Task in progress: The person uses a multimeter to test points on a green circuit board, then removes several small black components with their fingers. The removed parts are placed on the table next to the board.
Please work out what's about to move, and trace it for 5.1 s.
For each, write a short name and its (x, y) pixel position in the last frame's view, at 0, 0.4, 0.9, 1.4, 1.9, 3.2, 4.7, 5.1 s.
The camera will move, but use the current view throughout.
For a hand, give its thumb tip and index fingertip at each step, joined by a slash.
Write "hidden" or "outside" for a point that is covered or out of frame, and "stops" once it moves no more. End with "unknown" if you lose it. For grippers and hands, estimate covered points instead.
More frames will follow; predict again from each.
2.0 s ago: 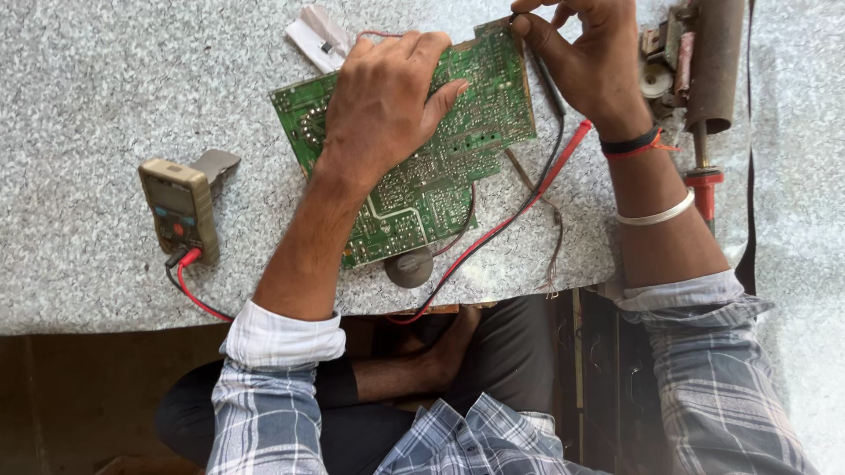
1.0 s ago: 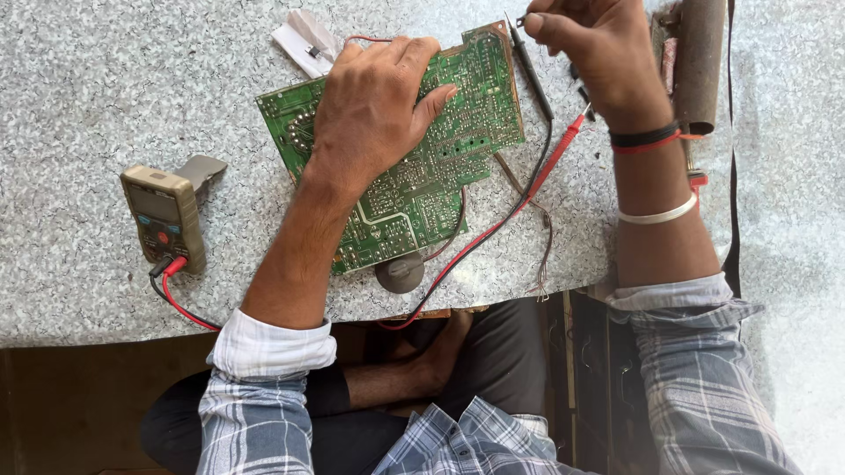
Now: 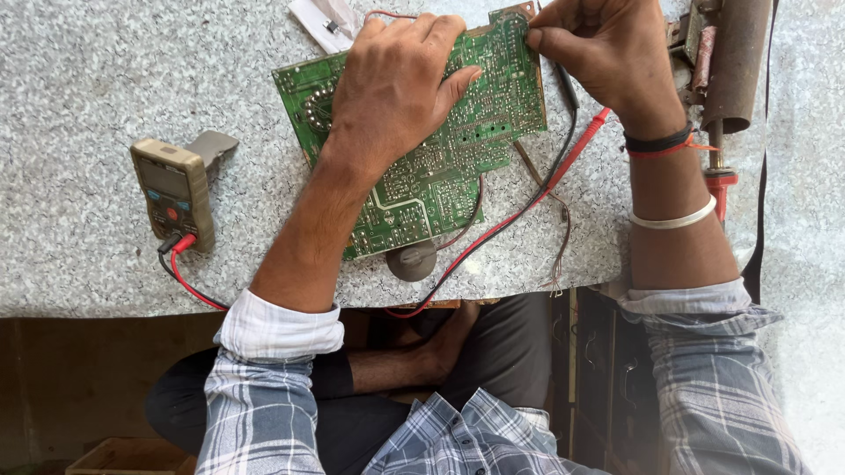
small black component: (528, 28) (518, 27) (522, 27) (527, 27) (531, 15) hidden (543, 79) (549, 92)
right hand: (536, 37)/(539, 32) (531, 32)/(530, 24) (538, 24)/(542, 20) (534, 34)/(539, 26) (547, 19)/(551, 16) (544, 60)/(547, 63) (551, 92)/(549, 83) (558, 103)/(552, 90)

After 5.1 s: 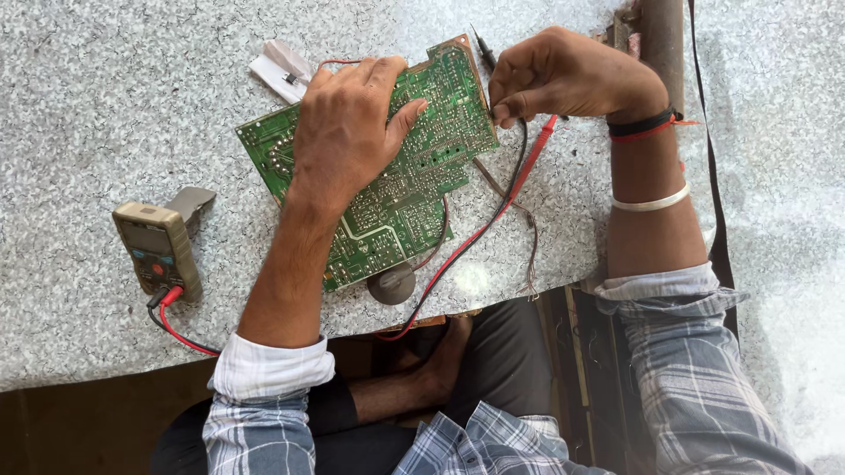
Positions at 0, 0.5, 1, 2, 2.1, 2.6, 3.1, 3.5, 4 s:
small black component: (491, 110) (490, 98) (489, 87) hidden hidden (475, 85) (453, 51) (445, 64) (438, 65)
left hand: (425, 109)/(398, 65) (426, 111)/(398, 67) (423, 110)/(397, 66) (427, 108)/(399, 66) (427, 108)/(399, 68) (426, 107)/(398, 67) (426, 109)/(398, 65) (400, 97)/(360, 65) (320, 36)/(311, 37)
right hand: (500, 118)/(494, 107) (498, 119)/(491, 111) (494, 90)/(492, 81) (501, 129)/(497, 120) (501, 134)/(496, 125) (480, 97)/(479, 89) (465, 44)/(470, 42) (450, 58)/(455, 54) (434, 72)/(441, 59)

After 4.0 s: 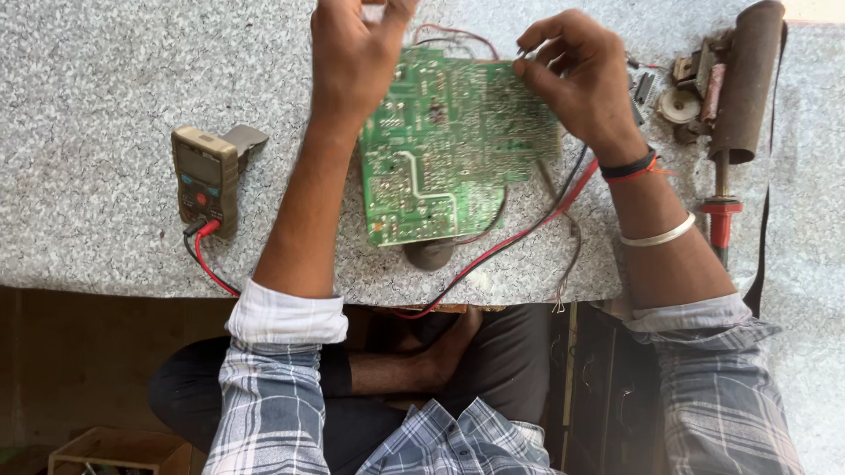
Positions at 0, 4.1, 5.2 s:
green circuit board: (442, 137) (505, 124) (519, 128)
left hand: outside outside/(431, 38) outside/(450, 38)
right hand: (515, 60)/(526, 49) (483, 149)/(431, 116) (478, 123)/(473, 109)

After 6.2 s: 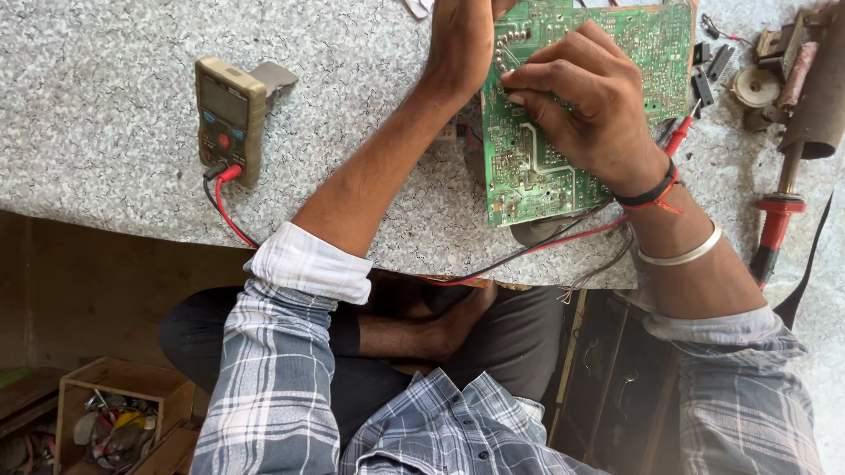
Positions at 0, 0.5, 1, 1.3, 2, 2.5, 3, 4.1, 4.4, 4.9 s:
small black component: (508, 91) (510, 92) (501, 94) (524, 75) (506, 88) (505, 88) (502, 84) hidden hidden hidden
left hand: outside/(483, 19) outside/(478, 20) outside/(480, 26) outside/(477, 25) outside/(480, 21) outside/(481, 22) outside/(521, 4) outside outside/(548, 1) outside/(552, 2)
right hand: (516, 95)/(519, 85) (514, 98)/(523, 86) (503, 100)/(518, 90) (527, 78)/(531, 67) (517, 89)/(522, 78) (516, 95)/(521, 82) (511, 91)/(517, 80) (502, 115)/(498, 96) (510, 118)/(501, 101) (506, 118)/(508, 99)

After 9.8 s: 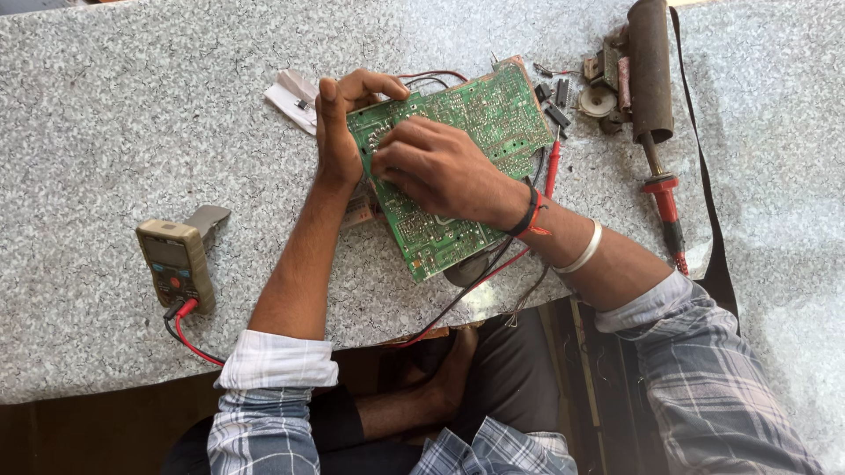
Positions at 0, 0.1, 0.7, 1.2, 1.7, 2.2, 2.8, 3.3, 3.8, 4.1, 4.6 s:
right hand: (383, 183)/(380, 169) (383, 187)/(380, 175) (394, 161)/(395, 151) (394, 165)/(385, 146) (395, 163)/(385, 145) (399, 163)/(389, 144) (396, 169)/(389, 152) stops

